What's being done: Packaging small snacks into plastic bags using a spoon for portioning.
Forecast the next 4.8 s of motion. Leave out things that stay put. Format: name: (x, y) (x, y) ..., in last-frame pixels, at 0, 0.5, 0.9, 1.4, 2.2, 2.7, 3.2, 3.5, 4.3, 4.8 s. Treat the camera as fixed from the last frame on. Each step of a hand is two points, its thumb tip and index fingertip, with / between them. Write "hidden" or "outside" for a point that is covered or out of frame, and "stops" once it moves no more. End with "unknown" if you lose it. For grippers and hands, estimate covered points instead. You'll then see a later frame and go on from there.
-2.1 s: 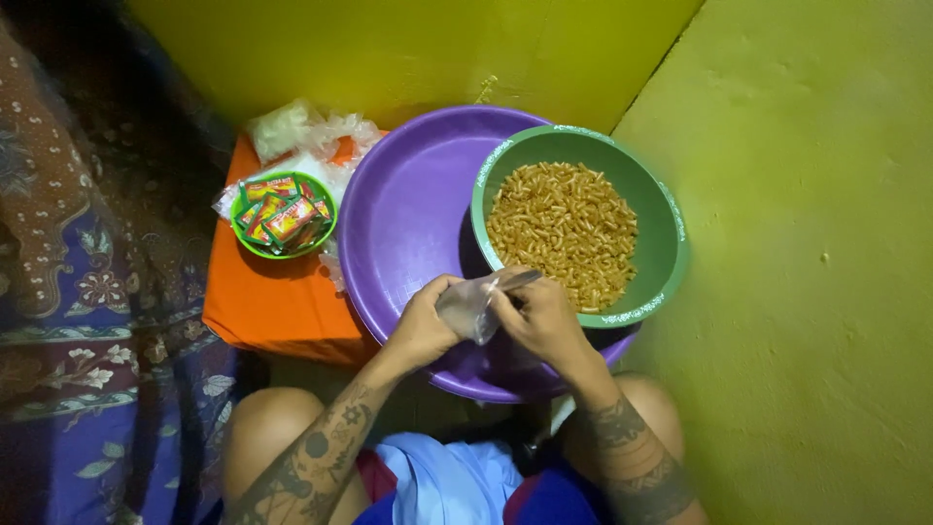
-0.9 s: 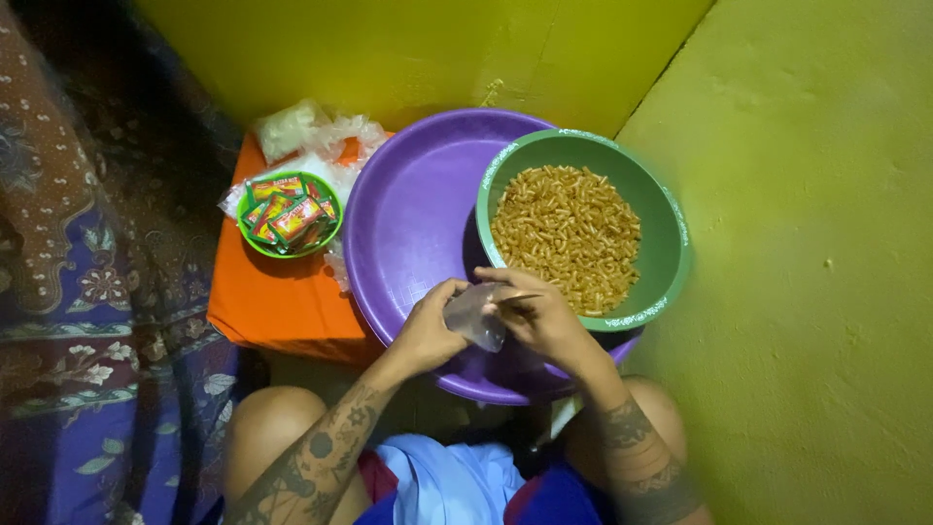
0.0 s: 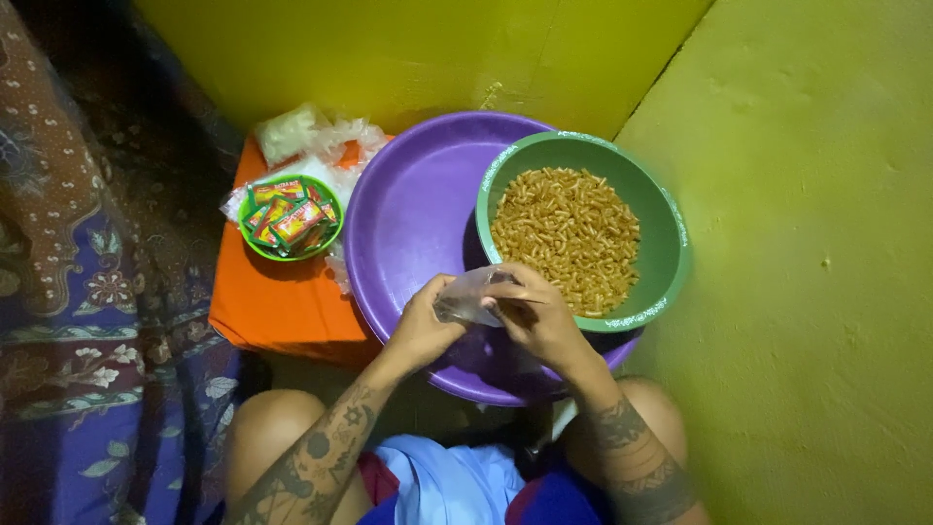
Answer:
small clear plastic bag: (469, 296) (465, 300) (468, 311) (472, 316) (477, 303) (471, 310) (464, 287) (372, 234) (449, 288) (460, 294)
metal spoon: (506, 298) (505, 294) (503, 302) (503, 302) (520, 284) (509, 291) (571, 245) (612, 243) (601, 252) (560, 263)
left hand: (471, 326)/(470, 293) (467, 328)/(468, 284) (479, 333)/(473, 288) (478, 343)/(475, 300) (483, 334)/(475, 293) (473, 337)/(475, 292) (466, 318)/(454, 281) (414, 271)/(404, 253) (445, 317)/(431, 280) (455, 324)/(446, 283)
right hand: (484, 298)/(478, 294) (480, 295)/(481, 297) (491, 298)/(482, 296) (481, 303)/(492, 307) (500, 283)/(503, 296) (487, 297)/(485, 304) (569, 238)/(561, 255) (609, 235)/(603, 252) (610, 245)/(595, 245) (560, 257)/(563, 231)

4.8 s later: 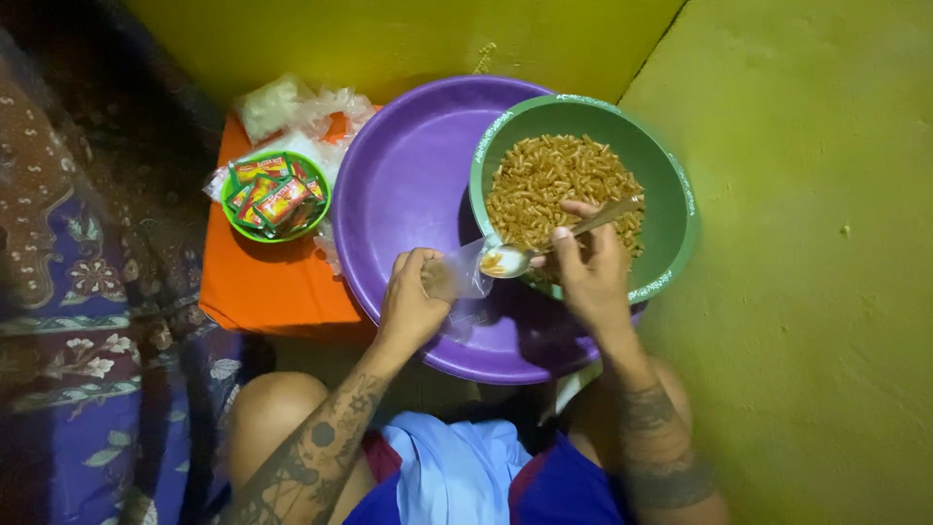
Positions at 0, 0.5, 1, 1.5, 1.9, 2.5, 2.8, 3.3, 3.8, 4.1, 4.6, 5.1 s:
small clear plastic bag: (458, 273) (464, 255) (465, 262) (455, 273) (456, 271) (463, 271) (454, 271) (465, 276) (459, 276) (462, 271) (457, 269) (456, 279)
metal spoon: (560, 238) (506, 264) (510, 257) (481, 291) (499, 280) (503, 274) (489, 282) (507, 269) (497, 276) (509, 263) (505, 265) (499, 280)
left hand: (454, 303)/(443, 261) (475, 286)/(461, 255) (463, 289)/(451, 252) (457, 293)/(450, 256) (459, 293)/(447, 256) (466, 294)/(455, 256) (463, 295)/(457, 254) (467, 296)/(461, 258) (465, 295)/(460, 257) (468, 292)/(461, 257) (473, 293)/(459, 259) (457, 287)/(472, 263)
right hand: (559, 231)/(562, 203) (487, 260)/(476, 258) (503, 262)/(490, 254) (456, 295)/(444, 288) (475, 281)/(465, 277) (490, 258)/(471, 264) (463, 280)/(450, 276) (495, 258)/(481, 264) (476, 273)/(467, 278) (494, 259)/(482, 254) (490, 259)/(479, 258) (470, 279)/(459, 275)

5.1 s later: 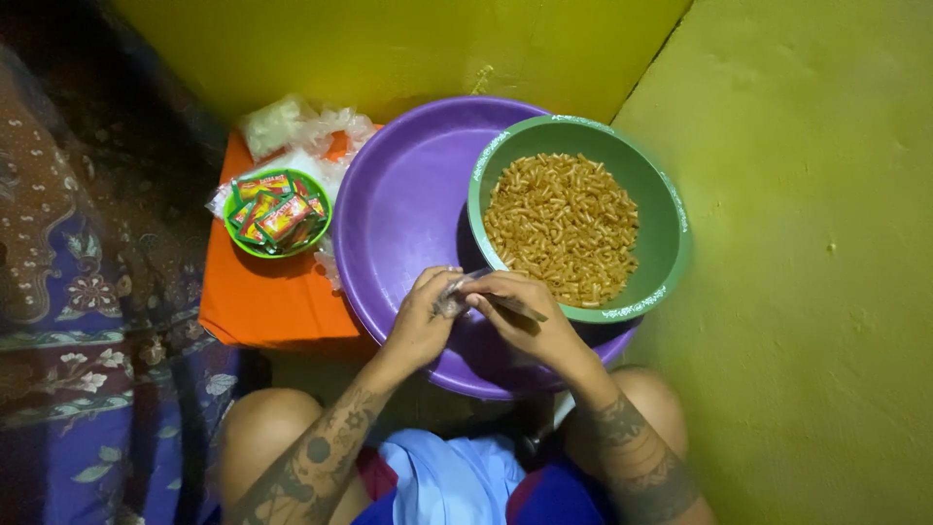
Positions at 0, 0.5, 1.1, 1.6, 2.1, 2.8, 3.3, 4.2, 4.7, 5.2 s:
small clear plastic bag: (453, 296) (459, 304) (470, 296) (464, 296) (463, 291) (462, 292) (456, 301) (470, 306) (461, 304) (457, 304)
metal spoon: (496, 298) (499, 292) (530, 279) (497, 296) (500, 297) (503, 288) (486, 305) (510, 289) (502, 296) (489, 307)
left hand: (455, 304)/(469, 280) (461, 302)/(476, 248) (491, 330)/(480, 287) (467, 310)/(455, 267) (474, 315)/(464, 278) (462, 316)/(459, 279) (467, 317)/(461, 282) (494, 340)/(482, 289) (471, 321)/(466, 278) (470, 322)/(462, 280)
right hand: (467, 297)/(456, 292) (471, 295)/(459, 292) (501, 275)/(489, 277) (472, 298)/(475, 300) (481, 289)/(472, 286) (491, 279)/(480, 276) (464, 294)/(462, 299) (478, 287)/(477, 291) (471, 292)/(470, 295) (468, 307)/(469, 307)

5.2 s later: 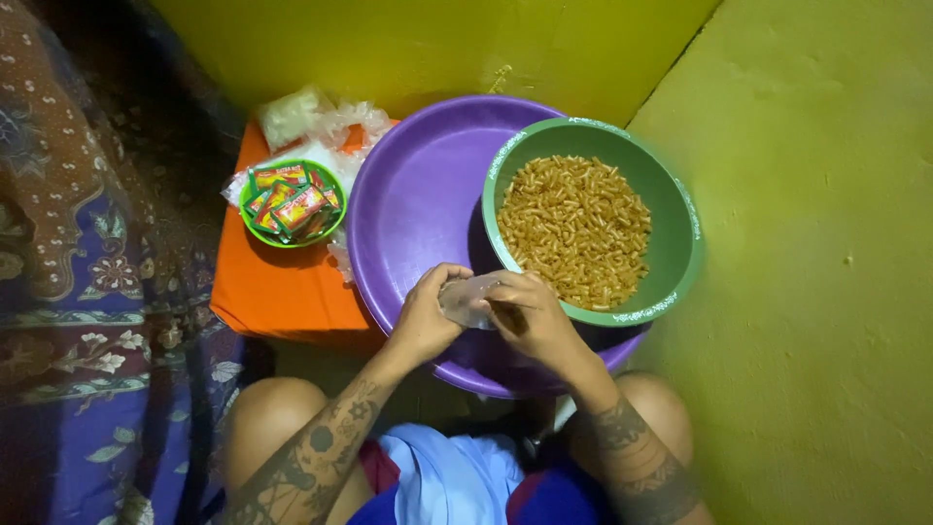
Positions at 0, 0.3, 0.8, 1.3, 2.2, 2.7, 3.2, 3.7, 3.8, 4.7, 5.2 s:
small clear plastic bag: (468, 300) (470, 296) (471, 300) (468, 298) (479, 306) (474, 303) (467, 300) (465, 297) (466, 298) (460, 278) (419, 245)
metal spoon: (500, 305) (511, 291) (507, 298) (505, 299) (522, 288) (508, 292) (506, 299) (506, 295) (498, 306) (585, 246) (586, 243)
left hand: (479, 319)/(473, 277) (477, 314)/(470, 276) (486, 316)/(477, 279) (481, 316)/(474, 276) (496, 344)/(491, 289) (487, 336)/(485, 295) (487, 315)/(474, 280) (475, 311)/(463, 275) (482, 312)/(466, 276) (469, 299)/(455, 266) (438, 272)/(418, 249)
right hand: (479, 303)/(480, 304) (495, 283)/(490, 283) (479, 292)/(483, 301) (478, 295)/(478, 299) (490, 286)/(484, 292) (479, 298)/(488, 303) (472, 296)/(482, 302) (484, 286)/(482, 292) (480, 302)/(489, 311) (583, 239)/(560, 237) (571, 241)/(572, 257)

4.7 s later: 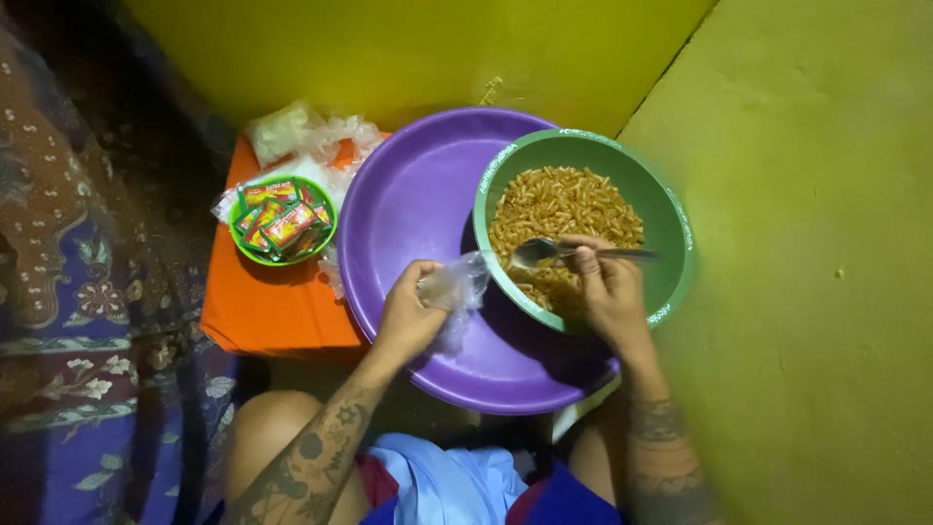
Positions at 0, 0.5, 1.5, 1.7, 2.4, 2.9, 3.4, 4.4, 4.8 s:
small clear plastic bag: (455, 286) (414, 253) (455, 290) (463, 297) (467, 298) (455, 300) (476, 308) (455, 280) (458, 281)
metal spoon: (579, 252) (580, 249) (561, 258) (506, 293) (504, 298) (486, 309) (527, 290) (491, 283) (502, 270)
left hand: (464, 307)/(450, 274) (433, 281)/(413, 258) (460, 315)/(439, 278) (466, 322)/(453, 284) (469, 305)/(479, 296) (456, 300)/(475, 256) (507, 356)/(494, 280) (461, 305)/(442, 267) (460, 306)/(443, 268)
right hand: (576, 245)/(554, 244) (565, 247)/(566, 263) (561, 250)/(545, 258) (491, 284)/(494, 298) (483, 300)/(475, 299) (470, 319)/(467, 311) (492, 288)/(484, 290) (503, 279)/(491, 279) (533, 268)/(517, 268)

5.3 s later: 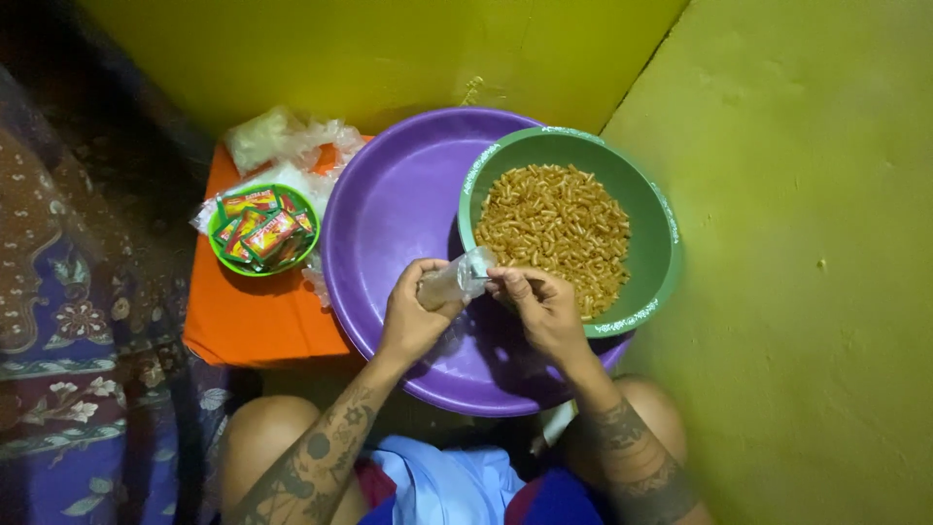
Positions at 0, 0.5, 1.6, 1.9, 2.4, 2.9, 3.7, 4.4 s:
small clear plastic bag: (455, 279) (460, 286) (465, 304) (456, 302) (466, 289) (453, 293) (453, 301) (453, 292)
metal spoon: (488, 276) (498, 274) (501, 293) (495, 283) (501, 279) (491, 283) (493, 291) (488, 292)
left hand: (468, 306)/(450, 268) (462, 313)/(447, 274) (465, 333)/(452, 290) (459, 331)/(444, 293) (468, 319)/(453, 278) (466, 314)/(451, 278) (463, 326)/(455, 282) (462, 322)/(456, 288)
right hand: (505, 270)/(487, 272) (517, 271)/(497, 271) (521, 285)/(499, 286) (516, 271)/(496, 271) (510, 269)/(494, 272) (483, 281)/(473, 284) (481, 289)/(474, 288) (472, 295)/(469, 287)

